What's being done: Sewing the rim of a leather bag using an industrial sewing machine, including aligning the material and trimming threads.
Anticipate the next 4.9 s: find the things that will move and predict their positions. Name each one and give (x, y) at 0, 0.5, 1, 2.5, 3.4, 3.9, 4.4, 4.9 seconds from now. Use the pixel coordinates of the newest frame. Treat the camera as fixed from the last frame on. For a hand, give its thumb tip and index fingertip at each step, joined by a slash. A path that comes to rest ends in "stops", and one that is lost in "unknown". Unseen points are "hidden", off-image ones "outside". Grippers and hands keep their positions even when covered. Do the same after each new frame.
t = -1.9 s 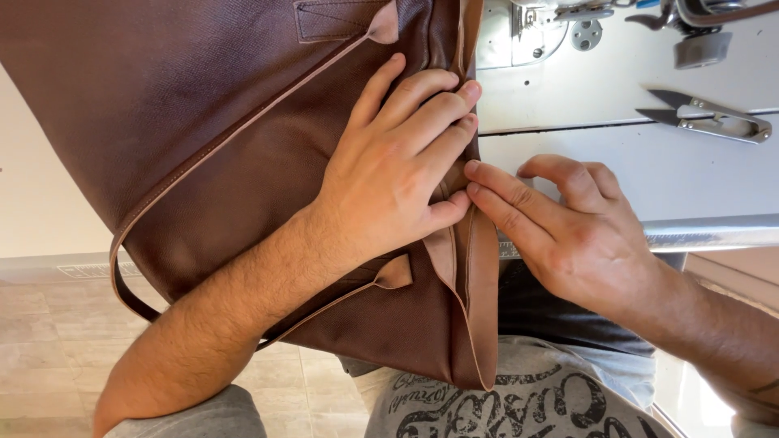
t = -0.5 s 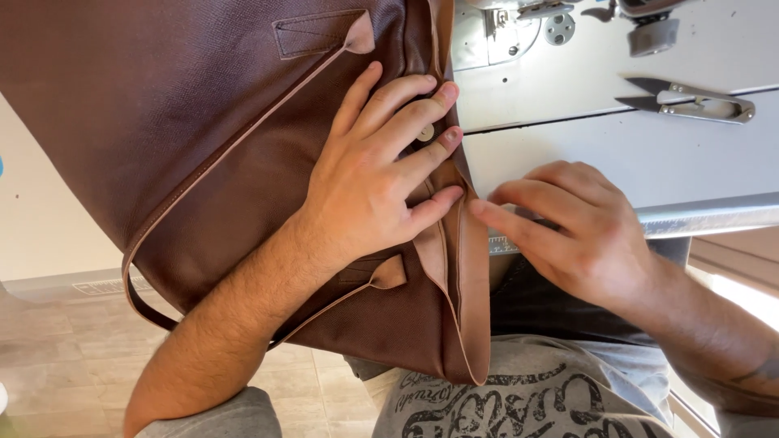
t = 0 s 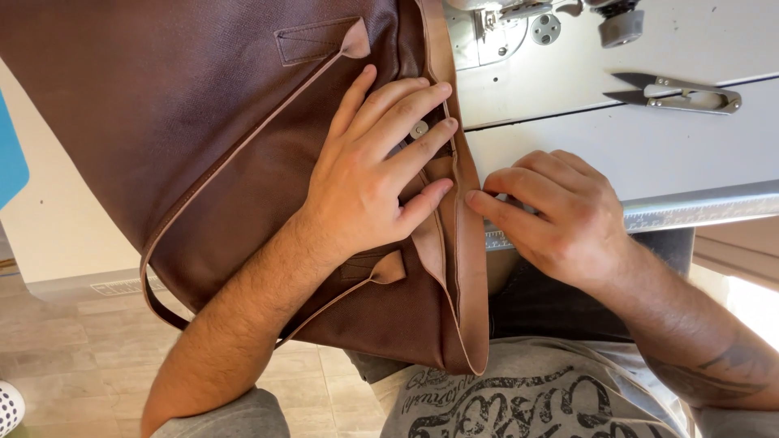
brown leather tote bag: (256, 140) (260, 135) (260, 135) outside outside outside outside outside
left hand: (449, 181)/(451, 129) (443, 168)/(447, 133) (438, 152)/(435, 109) outside/(339, 432) outside (303, 434)/outside outside (318, 433)/(327, 425)
right hand: (479, 190)/(477, 197) (483, 191)/(479, 194) (480, 174)/(471, 162) (440, 425)/(403, 412) (365, 426)/(342, 431) (342, 402)/(343, 394) (350, 417)/(348, 412) (347, 398)/(346, 396)

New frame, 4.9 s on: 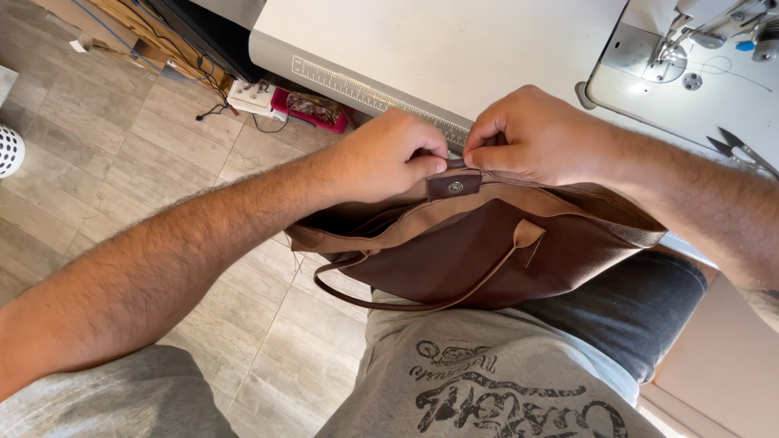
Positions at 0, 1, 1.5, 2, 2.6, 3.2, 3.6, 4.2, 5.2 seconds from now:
brown leather tote bag: (469, 241) (473, 241) (469, 244) (461, 244) (447, 250) (450, 250) (452, 248) (463, 234) (472, 221)
left hand: (440, 169)/(443, 174) (447, 160)/(440, 178) (446, 171)/(449, 171) (449, 166)/(451, 171) (464, 176)/(426, 179) (464, 190)/(439, 192) (457, 194)/(433, 194) (443, 143)/(433, 158) (466, 139)/(435, 145)
right hand: (474, 159)/(465, 166) (467, 163)/(467, 167) (478, 159)/(476, 161) (468, 174)/(469, 166) (460, 175)/(475, 184) (460, 178)/(480, 187) (470, 171)/(481, 180) (475, 151)/(484, 159) (475, 151)/(481, 146)

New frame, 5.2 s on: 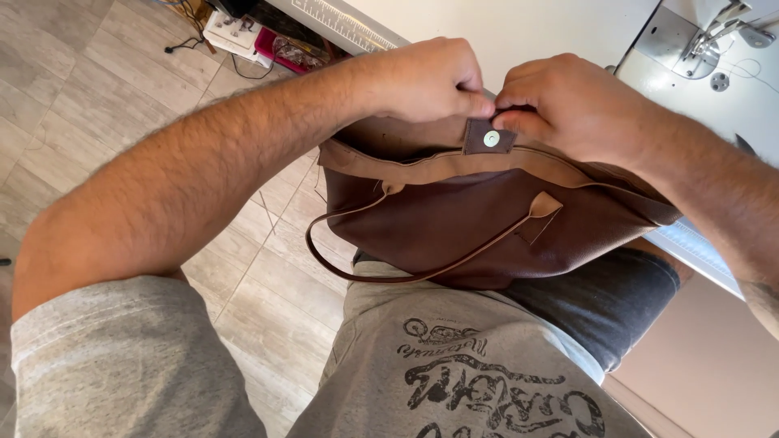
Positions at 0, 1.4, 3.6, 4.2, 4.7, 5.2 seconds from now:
brown leather tote bag: (481, 201) (484, 192) (486, 182) (484, 182) (485, 175) (492, 182)
left hand: (488, 110)/(456, 113) (481, 59)/(474, 70) (498, 79)/(493, 77) unknown
right hand: (495, 124)/(501, 121) (519, 82)/(517, 81) unknown

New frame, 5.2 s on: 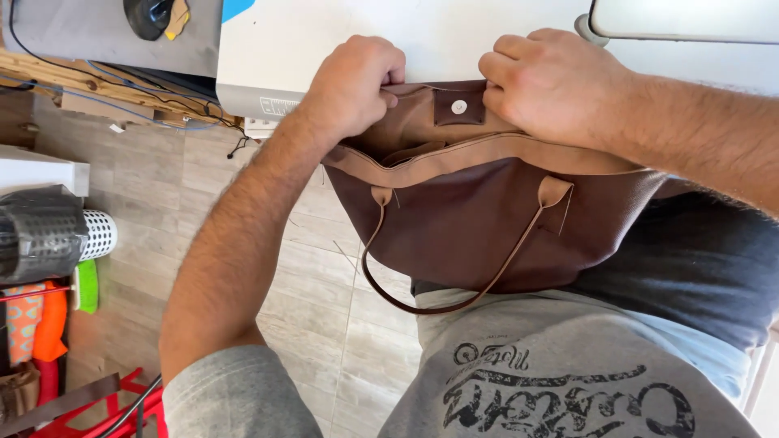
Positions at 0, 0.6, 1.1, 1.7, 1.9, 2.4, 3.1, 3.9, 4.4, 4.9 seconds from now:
brown leather tote bag: (484, 195) (477, 198) (473, 200) (472, 197) (474, 196) (478, 198) (469, 197) (486, 201) (477, 212) (385, 86)
left hand: (385, 100)/(390, 95) (398, 86)/(422, 82) (411, 95)/(394, 105) (405, 90)/(422, 86) (415, 93)/(436, 86) (417, 94)/(440, 88) (413, 97)/(432, 87) (364, 88)/(358, 85) (365, 212)/(356, 208) outside
right hand: (518, 91)/(524, 101) (516, 92)/(525, 101) (497, 92)/(470, 83) (473, 104)/(501, 106) (475, 104)/(493, 101) (518, 97)/(521, 87) (518, 91)/(531, 108) (440, 106)/(452, 100) (449, 103)/(467, 100) (548, 51)/(554, 42)

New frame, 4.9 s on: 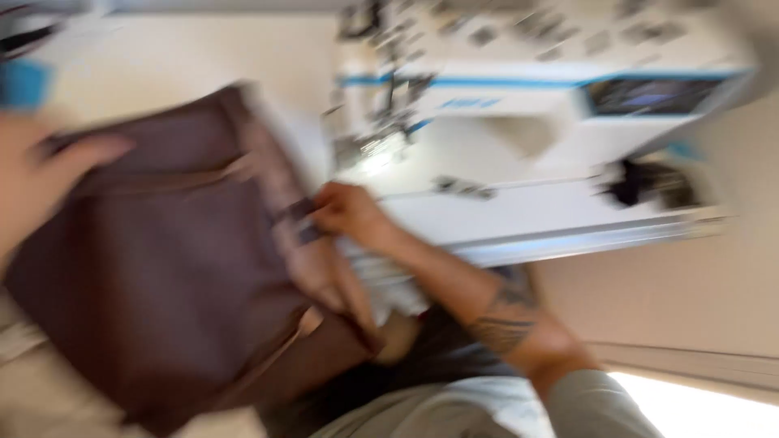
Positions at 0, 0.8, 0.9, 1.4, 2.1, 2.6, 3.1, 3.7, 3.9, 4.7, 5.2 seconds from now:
brown leather tote bag: (189, 262) (250, 212) (246, 206) (242, 195) (235, 200) (238, 200) (236, 194) (233, 202) (231, 204) (233, 190) (262, 172)
left hand: (146, 124)/(67, 137) (342, 223)/(342, 180) (348, 214)/(343, 178) (349, 218)/(343, 180) (340, 216)/(345, 185) (342, 183)/(338, 189) (338, 189)/(340, 186) (343, 212)/(335, 184) (343, 217)/(339, 178) (346, 205)/(345, 179) (367, 173)/(366, 150)
right hand: (316, 217)/(319, 210) (357, 193)/(358, 191) (361, 191)/(360, 189) (367, 203)/(367, 197) (362, 194)/(374, 200) (353, 189)/(363, 200) (347, 192)/(355, 194) (359, 198)/(349, 197) (360, 200)/(346, 193) (368, 211)/(366, 196) (391, 176)/(380, 166)

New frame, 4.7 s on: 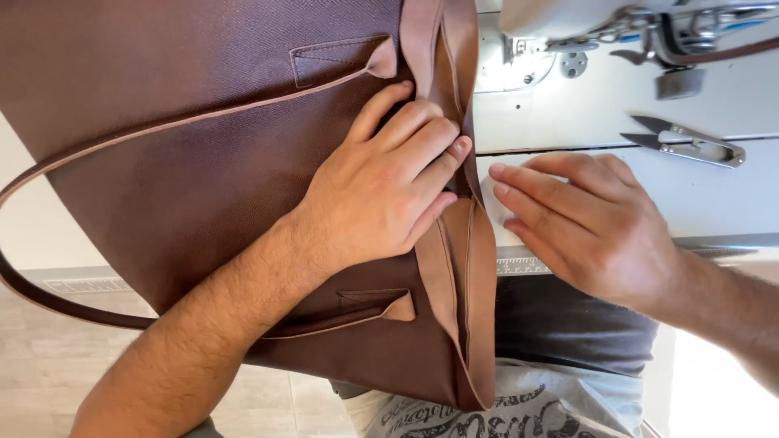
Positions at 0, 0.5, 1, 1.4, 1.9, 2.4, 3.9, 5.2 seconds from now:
brown leather tote bag: (256, 170) (304, 140) (314, 113) (313, 91) (311, 97) (311, 95) (322, 107) (328, 97)
left hand: (453, 192)/(459, 146) (501, 130)/(508, 83) (513, 105)/(503, 68) (515, 97)/(511, 53) (507, 94)/(511, 50) (503, 93)/(497, 53) (543, 317)/(515, 225) (563, 254)/(504, 143)
right hand: (501, 217)/(499, 188) (551, 139)/(534, 120) (557, 116)/(537, 99) (564, 114)/(539, 87) (561, 110)/(528, 90) (556, 112)/(530, 87) (536, 132)/(546, 146) (557, 130)/(541, 122)

